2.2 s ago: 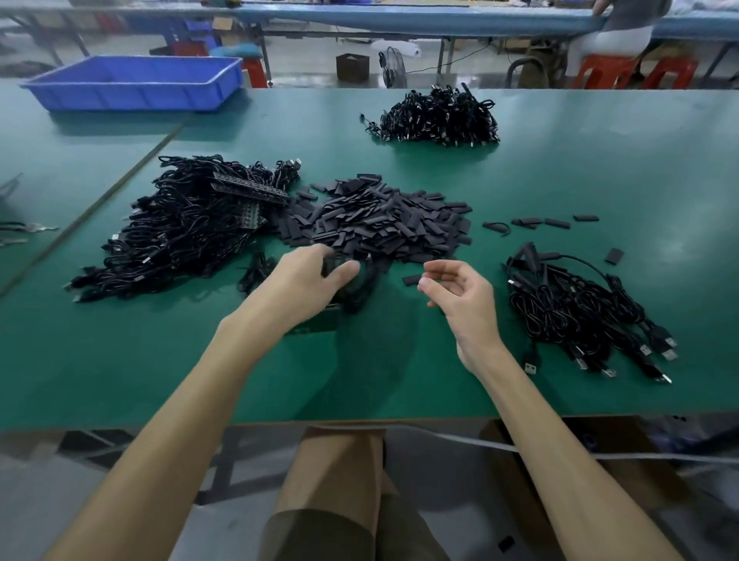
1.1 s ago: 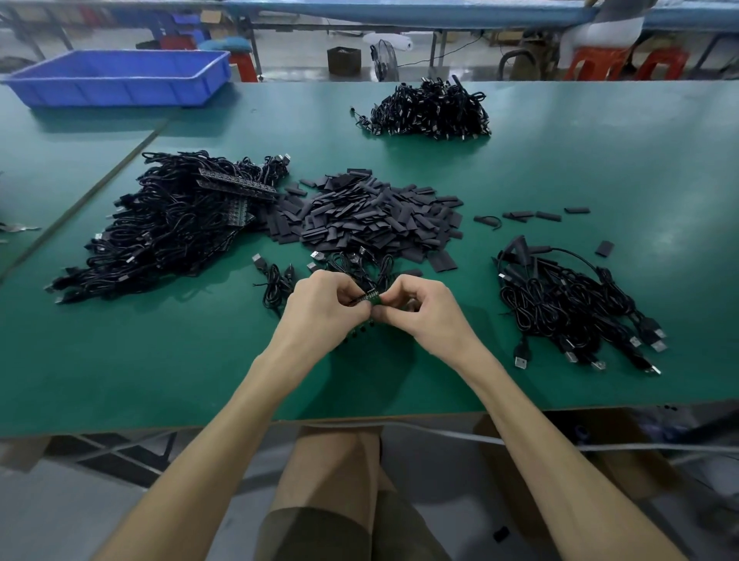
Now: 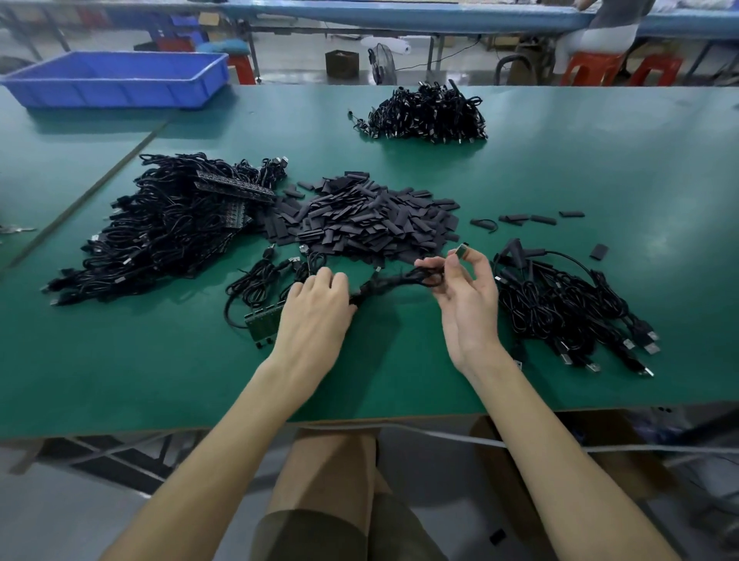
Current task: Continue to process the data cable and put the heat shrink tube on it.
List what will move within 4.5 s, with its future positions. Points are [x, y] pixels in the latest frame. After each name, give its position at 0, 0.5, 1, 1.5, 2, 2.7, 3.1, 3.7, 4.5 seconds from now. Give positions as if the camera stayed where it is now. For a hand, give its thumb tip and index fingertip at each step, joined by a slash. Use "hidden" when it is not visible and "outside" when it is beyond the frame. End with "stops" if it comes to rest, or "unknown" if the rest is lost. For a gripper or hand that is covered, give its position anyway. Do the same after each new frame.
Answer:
green circuit board strip with attached black cables: [271, 298] [253, 293] stops
bundled black USB cable: [401, 280] [432, 318] [435, 319] [430, 324] [432, 328] [424, 333] stops
black heat shrink tube: [401, 277] [401, 277] [403, 281] [393, 275] [394, 289] [368, 261] [364, 259] [370, 264] [381, 271]
left hand: [353, 299]/[342, 290] [381, 273]/[374, 263] [399, 282]/[394, 275] [385, 280]/[396, 277] [390, 297]/[399, 282] [366, 262]/[371, 258] [365, 258]/[373, 257] [369, 261]/[375, 258] [389, 280]/[389, 272]
right hand: [449, 259]/[447, 256] [432, 261]/[430, 266] [432, 264]/[429, 268] [413, 268]/[414, 275] [403, 279]/[409, 278] [394, 283]/[395, 283] [394, 285]/[392, 290] [396, 286]/[395, 291] [397, 283]/[400, 287]

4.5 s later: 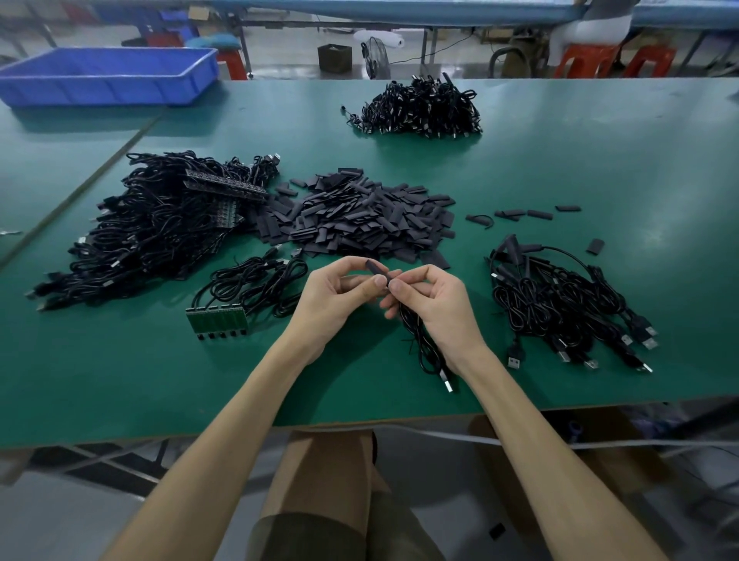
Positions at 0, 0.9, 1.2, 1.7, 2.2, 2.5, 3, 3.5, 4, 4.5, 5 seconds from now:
bundled black USB cable: [420, 333] [397, 330] [395, 331] [398, 336] [408, 332] [409, 333] [414, 337] [418, 337] [421, 338] [413, 341] [402, 342]
black heat shrink tube: [375, 270] [362, 268] [366, 270] [370, 278] [379, 283] stops
left hand: [384, 279]/[384, 270] [366, 268]/[370, 279] [372, 269]/[374, 283] [372, 271]/[377, 286] [380, 267]/[384, 295] [382, 271]/[380, 296] [379, 275]/[378, 302] [378, 273]/[381, 300] [378, 272]/[381, 304] [381, 279]/[383, 312] [376, 274]/[381, 304]
right hand: [392, 282]/[395, 286] [380, 293]/[387, 287] [384, 292]/[391, 289] [386, 289]/[389, 287] [394, 288]/[391, 288] [393, 290]/[389, 290] [391, 292]/[388, 293] [390, 291]/[391, 292] [392, 290]/[393, 293] [385, 296]/[386, 297] [388, 287]/[386, 288]

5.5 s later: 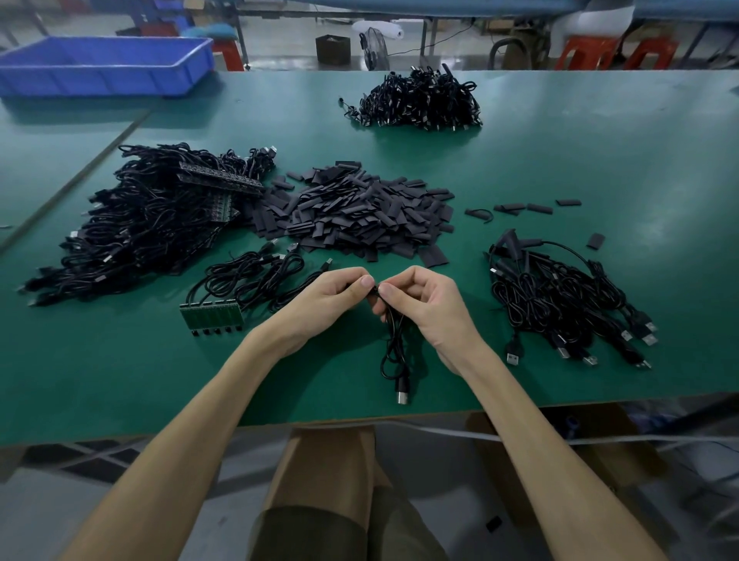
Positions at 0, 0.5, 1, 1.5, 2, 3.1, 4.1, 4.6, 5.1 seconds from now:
bundled black USB cable: [395, 342] [394, 345] [397, 339] [400, 341] [393, 339] [371, 331] [436, 258] [552, 288] [554, 293]
black heat shrink tube: [372, 289] [374, 290] [375, 285] [378, 289] [373, 289] [354, 268] [464, 251] [518, 242] [519, 247]
left hand: [373, 275]/[373, 306] [379, 282]/[376, 311] [365, 273]/[381, 284] [372, 283]/[381, 288] [367, 280]/[366, 275] [344, 263]/[346, 256] [433, 241]/[428, 247] [523, 257]/[517, 275] [437, 274]/[441, 264]
right hand: [381, 289]/[382, 291] [379, 293]/[384, 293] [388, 287]/[390, 285] [385, 291]/[388, 288] [381, 289]/[385, 285] [364, 296]/[362, 286] [405, 275]/[395, 270] unknown

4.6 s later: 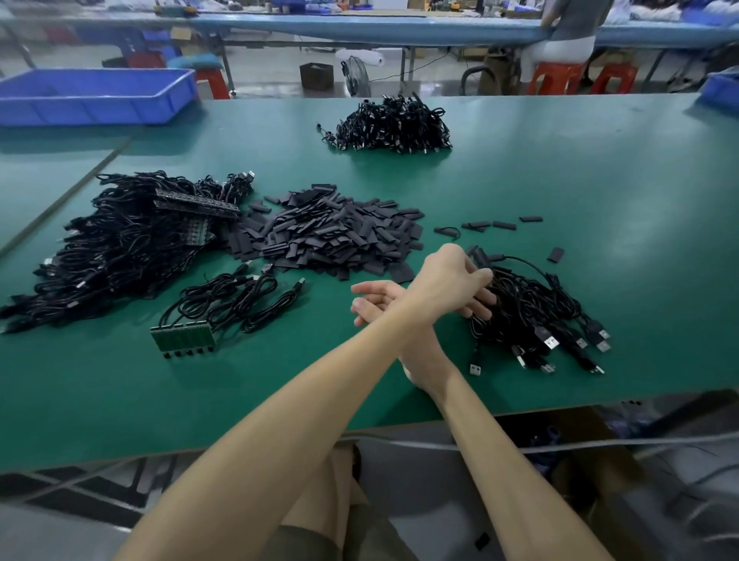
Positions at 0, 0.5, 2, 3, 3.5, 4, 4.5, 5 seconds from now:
green circuit board strip with attached black cables: [222, 309] [222, 309] [291, 313] [232, 310] [210, 317] stops
bundled black USB cable: hidden [268, 310] [332, 298] [344, 293] [364, 323] [368, 329] [367, 346] [375, 345]
left hand: [483, 272]/[479, 288] [401, 290]/[406, 281] [332, 329]/[332, 327] [292, 312]/[279, 302] [279, 316]/[273, 315] [383, 322]/[384, 325] [376, 299]/[374, 320] [324, 264]/[317, 254]

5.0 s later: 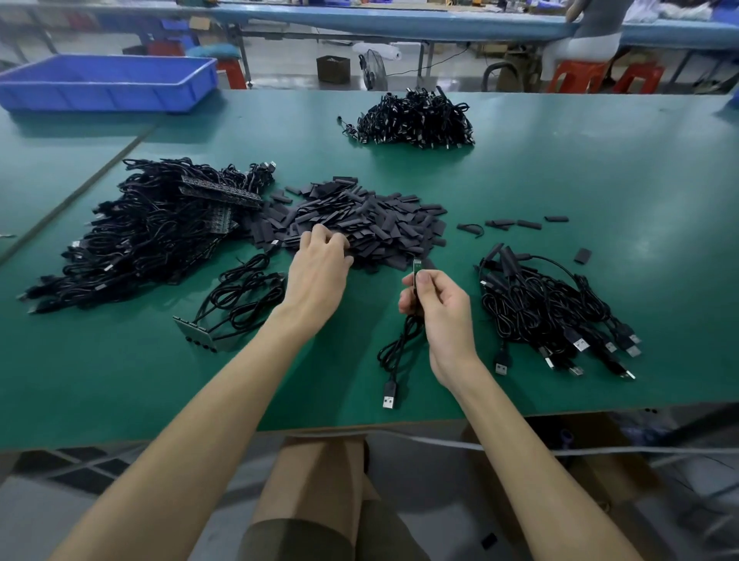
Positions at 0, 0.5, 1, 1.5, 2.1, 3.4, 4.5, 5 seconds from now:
bundled black USB cable: [402, 339] [403, 342] [402, 348] [400, 351] [399, 358] [402, 360] [406, 363] [411, 363]
black heat shrink tube: hidden [351, 268] [377, 280] [375, 282] [377, 285] [367, 300] [364, 306] [365, 310]
left hand: [349, 256]/[341, 245] [348, 274]/[342, 264] [374, 292]/[380, 275] [367, 290]/[376, 278] [366, 289]/[376, 281] [358, 306]/[370, 287] [359, 309]/[367, 303] [360, 309]/[364, 310]
right hand: [421, 275]/[405, 287] [417, 275]/[401, 288] [404, 284]/[389, 295] [398, 285]/[384, 296] [392, 291]/[381, 303] [378, 301]/[380, 300] [370, 314]/[378, 307] [374, 312]/[375, 305]

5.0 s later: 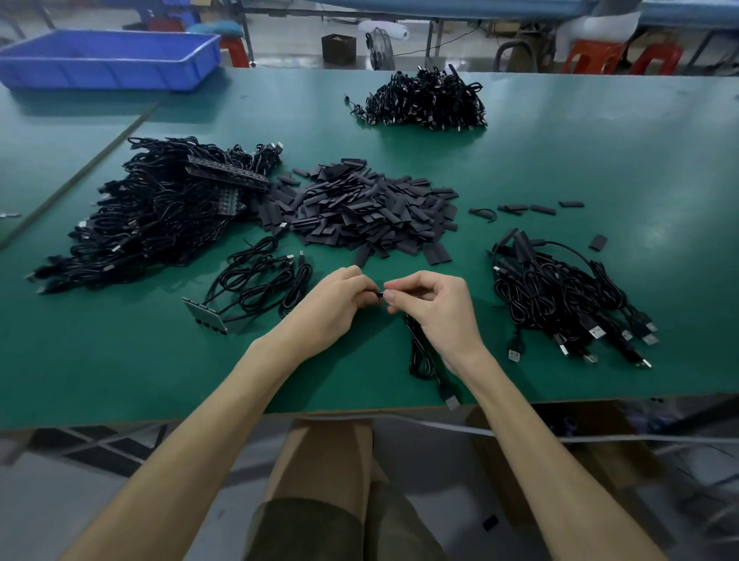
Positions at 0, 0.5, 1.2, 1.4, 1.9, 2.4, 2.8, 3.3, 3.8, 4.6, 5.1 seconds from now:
left hand: [371, 293]/[375, 295] [368, 280]/[363, 304] [372, 283]/[371, 311] [368, 273]/[373, 302] [374, 272]/[384, 303] [375, 284]/[379, 308] [374, 284]/[374, 309] [376, 289]/[374, 313] [377, 295]/[380, 310] [378, 297]/[384, 309] [365, 279]/[370, 280]
right hand: [385, 296]/[387, 289] [382, 295]/[381, 287] [379, 303]/[379, 294] [384, 293]/[381, 282] [386, 295]/[388, 286] [384, 303]/[387, 296] [383, 300]/[388, 296] [383, 305]/[390, 304] [385, 302]/[391, 300] [381, 299]/[395, 297] [396, 285]/[405, 284]

